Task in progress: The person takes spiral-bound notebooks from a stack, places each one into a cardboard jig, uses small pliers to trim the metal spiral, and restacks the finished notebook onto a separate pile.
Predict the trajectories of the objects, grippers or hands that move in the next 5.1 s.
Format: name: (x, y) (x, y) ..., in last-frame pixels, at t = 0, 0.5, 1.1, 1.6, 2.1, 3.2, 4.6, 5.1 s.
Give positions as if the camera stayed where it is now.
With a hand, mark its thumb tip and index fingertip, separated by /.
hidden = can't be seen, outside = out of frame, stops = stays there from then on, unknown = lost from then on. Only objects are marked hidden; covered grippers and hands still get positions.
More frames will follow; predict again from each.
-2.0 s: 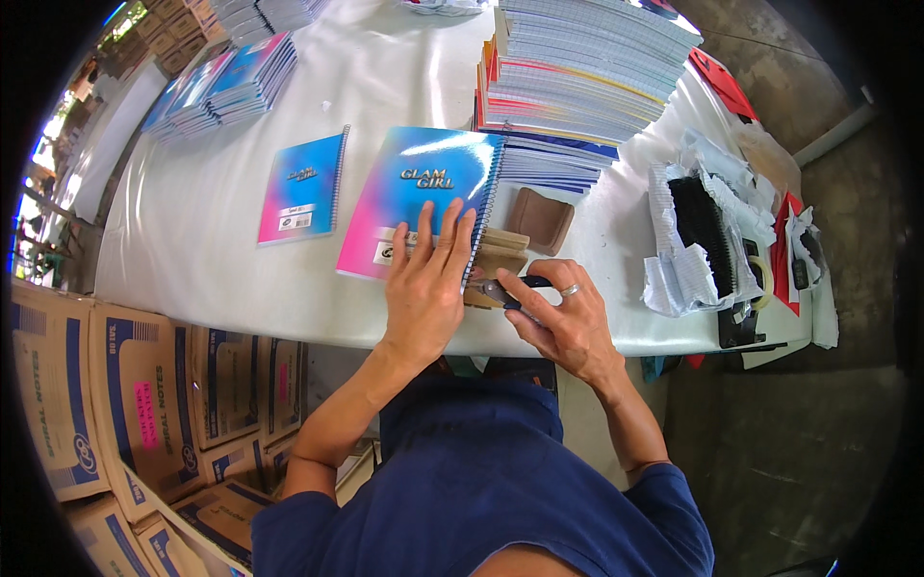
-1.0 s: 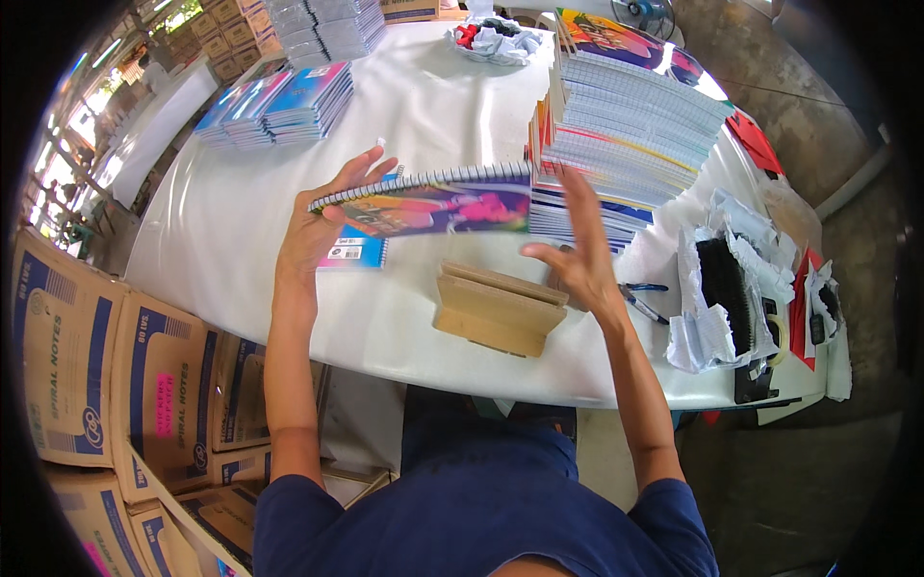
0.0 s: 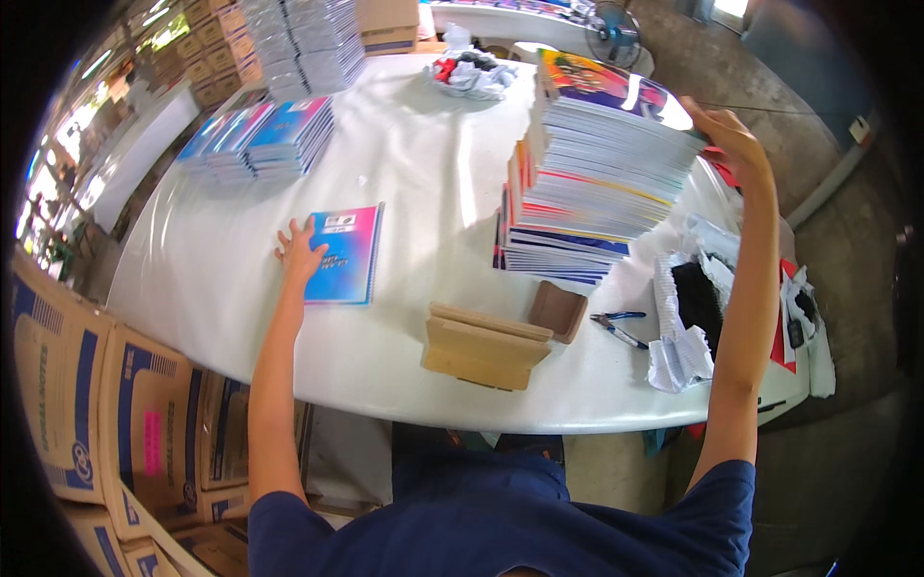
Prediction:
blue and pink Glam Girl notebook: (614, 89) (651, 108) (490, 322) (487, 321) (487, 321) (446, 315) (508, 329) (504, 327)
brown rubber pad: (557, 312) (557, 312) (557, 312) (557, 312) (557, 312) (557, 312) (602, 315) (560, 311)
left hand: (322, 246)/(311, 216) (461, 164)/(433, 110) (451, 320)/(429, 260) (391, 301)/(358, 249) (380, 291)/(353, 245) (560, 339)/(571, 303) (542, 344)/(566, 263) (521, 340)/(541, 251)
right hand: (685, 97)/(687, 122) (716, 147)/(725, 135) (547, 368)/(547, 335) (666, 294)/(671, 285) (662, 295)/(669, 289) (587, 340)/(583, 329) (618, 324)/(583, 314) (568, 317)/(549, 307)

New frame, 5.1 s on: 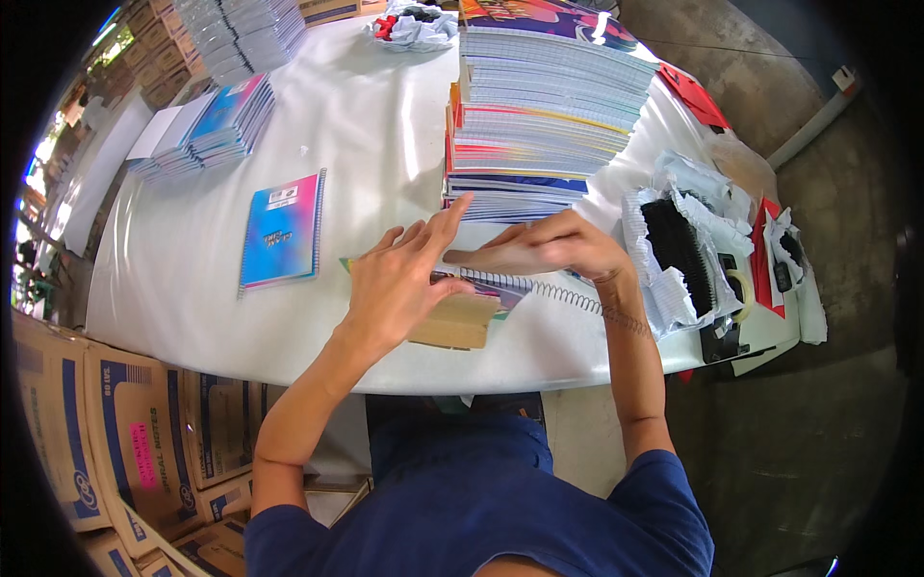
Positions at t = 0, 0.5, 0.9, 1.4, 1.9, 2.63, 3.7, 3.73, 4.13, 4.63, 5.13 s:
blue and pink Glam Girl notebook: (450, 281) (444, 281) (443, 281) (439, 278) (443, 276) (404, 268) (310, 205) (304, 189) (281, 227) stops
blue and pink Glam Girl notebook: (549, 19) (549, 19) (549, 19) (549, 19) (549, 19) (549, 19) (549, 19) (549, 19) (549, 19) (594, 14) (479, 261)
small blue-handled pliers: (592, 263) (592, 263) (592, 263) (592, 263) (592, 263) (576, 264) (562, 260) (564, 261) (569, 275) stops
brown rubber pad: (505, 258) (471, 256) (455, 248) (425, 245) (408, 232) (497, 252) stops
black spiral coil: (546, 290) (513, 279) (487, 274) (453, 268) (445, 260) (433, 279) (301, 179) (295, 177) (314, 218) stops
left hand: (467, 294)/(471, 194) (442, 288)/(437, 191) (415, 280)/(398, 186) (390, 269)/(342, 198) (382, 260)/(337, 199) (418, 324)/(403, 252) (290, 219)/(270, 171) (280, 214)/(261, 166) (320, 272)/(300, 226) (375, 155)/(331, 93) (402, 263)/(426, 208)
right hand: (514, 264)/(497, 255) (513, 240)/(488, 241) (476, 234)/(461, 239) (453, 220)/(439, 232) (417, 223)/(423, 233) (576, 277)/(582, 251) (564, 274)/(568, 256) (568, 273)/(573, 255) (707, 98)/(693, 97) (668, 24)/(672, 32) (522, 295)/(532, 280)

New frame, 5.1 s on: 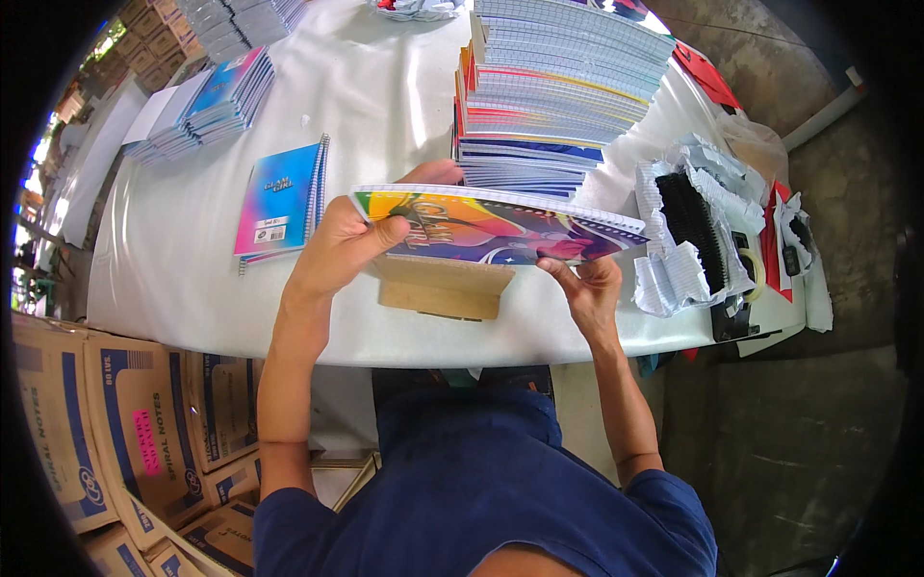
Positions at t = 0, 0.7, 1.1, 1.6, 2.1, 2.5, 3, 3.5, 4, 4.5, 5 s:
blue and pink Glam Girl notebook: (494, 228) (447, 249) (455, 247) (431, 244) (422, 245) (421, 247) (429, 256) (408, 242) (437, 249) (450, 251) (450, 247)
brown rubber pad: (511, 221) (511, 221) (511, 221) (511, 221) (511, 221) (511, 221) (507, 218) (547, 244) (512, 233) (483, 227) (452, 217)
black spiral coil: hidden hidden hidden hidden (582, 241) (571, 255) (564, 279) (577, 274) (557, 261) (541, 251) (516, 244)
left hand: (418, 228)/(441, 171) (377, 272)/(352, 192) (387, 257)/(322, 170) (552, 263)/(556, 202) (542, 261)/(549, 207) (550, 273)/(561, 218) (539, 300)/(551, 236) (526, 275)/(532, 174) (495, 264)/(486, 156) (466, 262)/(452, 157) (434, 256)/(417, 157)
right hand: (537, 264)/(547, 250) (575, 247)/(562, 220) (657, 204)/(659, 197) (676, 188)/(678, 189) (581, 250)/(578, 229) (569, 260)/(572, 245) (510, 246)/(505, 221) (573, 258)/(535, 237) (548, 240)/(514, 224) (500, 237)/(488, 223) (469, 216)/(460, 215)

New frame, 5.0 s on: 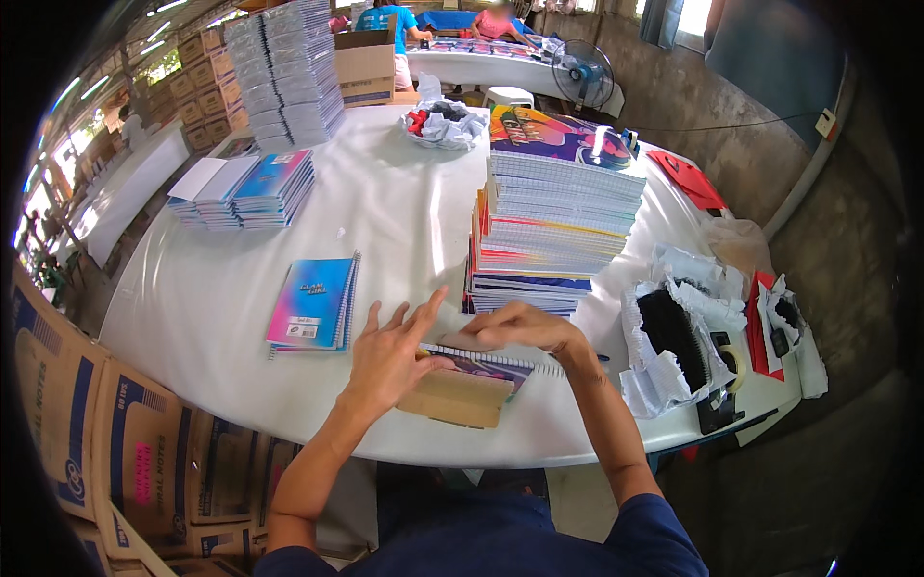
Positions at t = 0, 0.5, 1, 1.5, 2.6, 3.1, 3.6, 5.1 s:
blue and pink Glam Girl notebook: (462, 364) (456, 360) (456, 359) (458, 356) (423, 341) (420, 337) (304, 269) (308, 297)
blue and pink Glam Girl notebook: (563, 138) (563, 138) (563, 138) (563, 138) (563, 138) (563, 138) (563, 138) (590, 136)
small blue-handled pliers: (601, 358) (601, 358) (601, 358) (601, 358) (504, 413) (477, 411) (543, 358) (565, 362)
brown rubber pad: (465, 339) (458, 320) (435, 323) (440, 330) (498, 341) stops
black spiral coil: (517, 364) (488, 353) (470, 348) (467, 345) (473, 348) (467, 348) (297, 237) hidden
left hand: (448, 369)/(441, 288) (429, 351)/(383, 271) (423, 348)/(374, 285) (411, 340)/(415, 307) (472, 386)/(463, 342) (445, 379)/(448, 337) (268, 285)/(261, 246) (406, 219)/(370, 167)
right hand: (479, 339)/(471, 337) (480, 293)/(456, 314) (448, 307)/(444, 322) (459, 331)/(458, 332) (499, 423)/(503, 395) (498, 417)/(492, 408) (537, 347)/(551, 313) (649, 145)/(658, 139)

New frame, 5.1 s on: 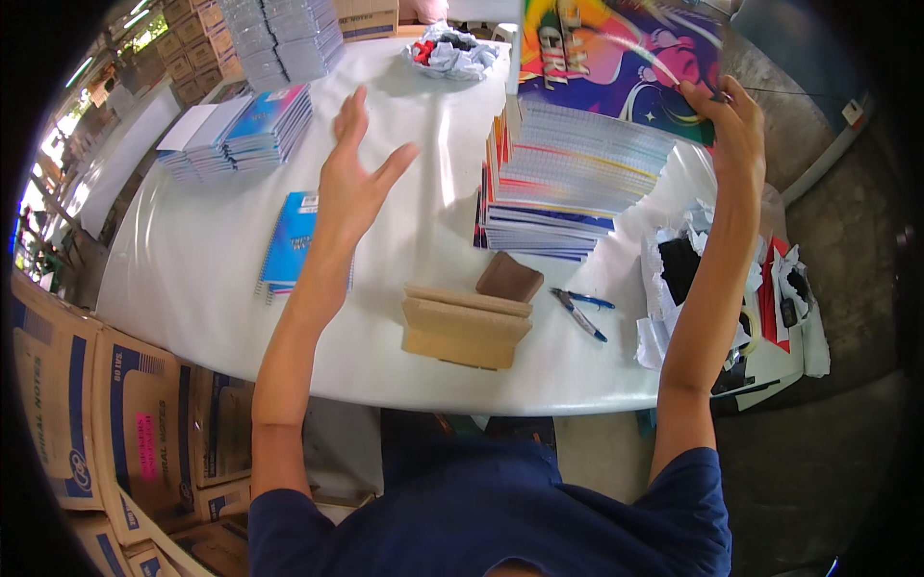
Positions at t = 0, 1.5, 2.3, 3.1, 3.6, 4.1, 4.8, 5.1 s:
blue and pink Glam Girl notebook: (621, 65) (484, 302) (442, 300) (428, 294) (481, 301) (481, 305) (470, 300) (464, 296)
brown rubber pad: (510, 278) (510, 278) (510, 278) (562, 299) (537, 293) (514, 284) (479, 268) (480, 253)
black spiral coil: hidden hidden (583, 307) (570, 318) (571, 315) (558, 306) (518, 295) (497, 289)
left hand: (410, 144)/(368, 90) (412, 279)/(367, 211) (550, 325)/(565, 278) (530, 319)/(550, 235) (515, 318)/(528, 232) (494, 313)/(499, 225) (453, 304)/(446, 214) (434, 295)/(402, 202)
right hand: (682, 84)/(690, 79) (683, 243)/(679, 228) (576, 308)/(579, 301) (586, 309)/(554, 288) (554, 298)/(534, 284) (530, 286)/(516, 281) (490, 263)/(479, 265) (480, 261)/(469, 264)

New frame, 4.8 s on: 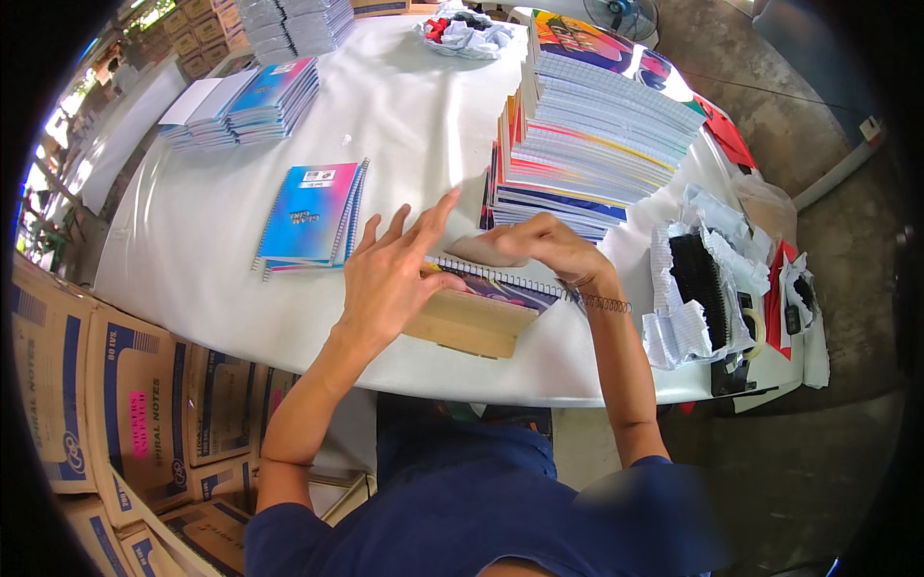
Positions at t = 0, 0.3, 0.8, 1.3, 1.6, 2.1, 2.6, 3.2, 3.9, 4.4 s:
blue and pink Glam Girl notebook: (476, 284) (471, 280) (468, 283) (478, 276) (409, 208) (458, 257) (457, 250) (306, 210) stops
blue and pink Glam Girl notebook: (611, 55) (611, 55) (611, 55) (611, 55) (611, 55) (611, 55) (611, 55) (611, 55) (628, 56) (532, 259)
small blue-handled pliers: (575, 296) hidden hidden hidden (570, 286) (521, 349) (537, 319) (593, 300) (593, 300) hidden
brown rubber pad: (488, 251) (490, 236) (458, 244) (496, 247) (514, 267) (514, 267) (514, 267) (514, 267) (514, 267) hidden
black spiral coil: (527, 283) (505, 274) (482, 273) (486, 263) (421, 173) (515, 274) (468, 241) (345, 204) (364, 188) (364, 188)
left hand: (458, 288)/(456, 193) (439, 276)/(410, 178) (416, 262)/(367, 192) (415, 234)/(434, 224) (314, 212)/(337, 153) (478, 316)/(493, 265) (438, 272)/(442, 221) (342, 252)/(337, 200) (497, 111)/(483, 50) (448, 209)/(475, 175)
right hand: (500, 247)/(488, 248) (489, 244)/(477, 246) (478, 228)/(469, 243) (500, 269)/(493, 251) (561, 297)/(574, 256) (519, 363)/(525, 331) (542, 332)/(533, 316) (742, 138)/(725, 136) (693, 79)/(701, 88) (589, 298)/(601, 288)

